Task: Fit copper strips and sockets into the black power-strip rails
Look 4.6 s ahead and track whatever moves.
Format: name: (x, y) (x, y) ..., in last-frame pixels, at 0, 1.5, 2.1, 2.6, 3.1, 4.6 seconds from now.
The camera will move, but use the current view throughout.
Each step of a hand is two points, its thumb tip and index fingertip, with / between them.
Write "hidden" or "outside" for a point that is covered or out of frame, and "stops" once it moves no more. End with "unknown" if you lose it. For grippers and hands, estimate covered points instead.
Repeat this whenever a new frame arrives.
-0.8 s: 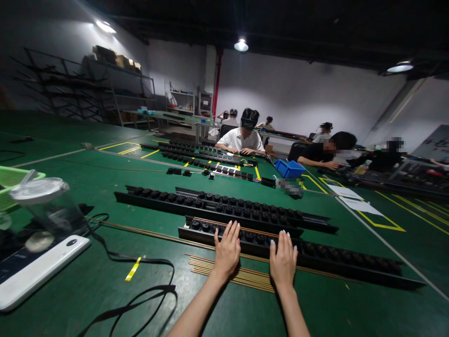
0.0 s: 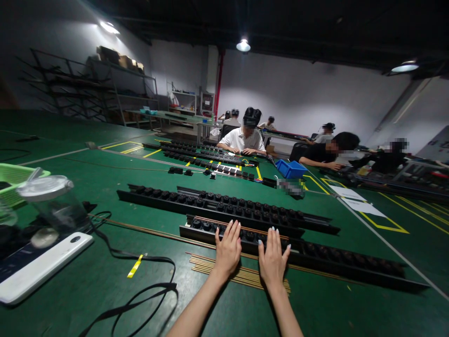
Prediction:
left hand: (237, 240)/(242, 224) (236, 240)/(242, 225) (234, 236)/(237, 219) (231, 235)/(233, 220) (222, 232)/(225, 218) (210, 227)/(211, 213)
right hand: (261, 244)/(271, 228) (238, 241)/(242, 226) stops

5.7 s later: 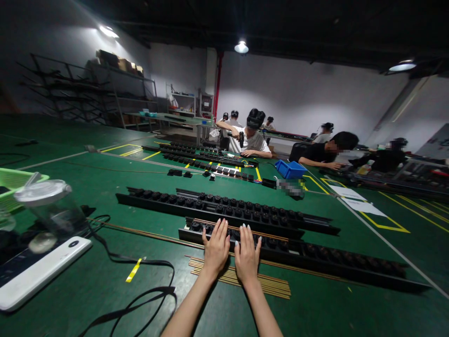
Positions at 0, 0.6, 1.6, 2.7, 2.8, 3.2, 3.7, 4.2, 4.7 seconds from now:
left hand: (226, 236)/(230, 221) (234, 241)/(238, 225) (239, 244)/(243, 228) stops
right hand: (239, 244)/(241, 227) (239, 244)/(240, 228) (251, 243)/(255, 228) (264, 244)/(267, 230) (264, 244)/(266, 230) (269, 244)/(272, 230) (275, 245)/(281, 232) (270, 245)/(276, 232) (260, 245)/(267, 231)

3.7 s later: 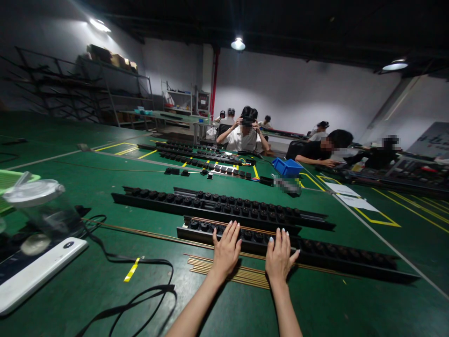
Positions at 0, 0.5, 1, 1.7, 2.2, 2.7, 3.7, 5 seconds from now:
left hand: (238, 240)/(241, 225) (238, 240)/(241, 225) (239, 240)/(242, 225) (238, 240)/(241, 225) (237, 240)/(240, 224) (237, 241)/(240, 224) (228, 235)/(232, 221) (204, 226)/(203, 213)
right hand: (273, 242)/(279, 229) (268, 241)/(274, 228) (259, 241)/(265, 227) (248, 241)/(253, 226) (243, 242)/(244, 226) (240, 243)/(239, 226) stops

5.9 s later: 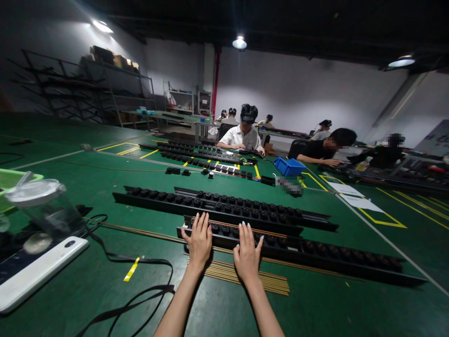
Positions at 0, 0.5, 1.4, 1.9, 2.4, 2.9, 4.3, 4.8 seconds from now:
left hand: (209, 228)/(210, 214) (220, 233)/(222, 218) (233, 239)/(237, 223) (239, 243)/(241, 227) stops
right hand: (242, 246)/(240, 225) (241, 246)/(240, 226) (241, 246)/(240, 226) (241, 244)/(240, 227) (241, 245)/(240, 227) (249, 242)/(252, 226) (273, 242)/(280, 229) (268, 242)/(276, 228)

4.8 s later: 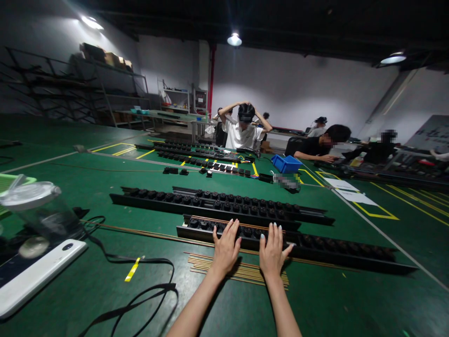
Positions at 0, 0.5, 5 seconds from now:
right hand: (267, 237)/(274, 223) (257, 238)/(263, 223) (248, 236)/(250, 218)

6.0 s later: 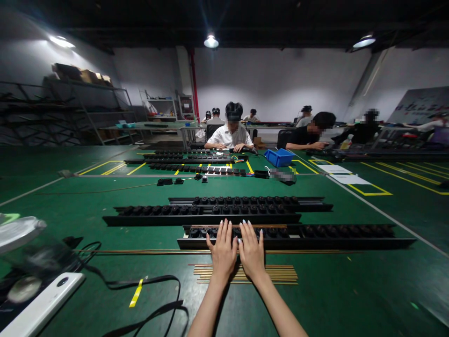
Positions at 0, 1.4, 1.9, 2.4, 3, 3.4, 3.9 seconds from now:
left hand: (233, 238)/(232, 222) (203, 232)/(199, 218) (207, 232)/(203, 217) (213, 233)/(212, 218) (223, 234)/(223, 219) (228, 235)/(227, 220) (237, 238)/(237, 222)

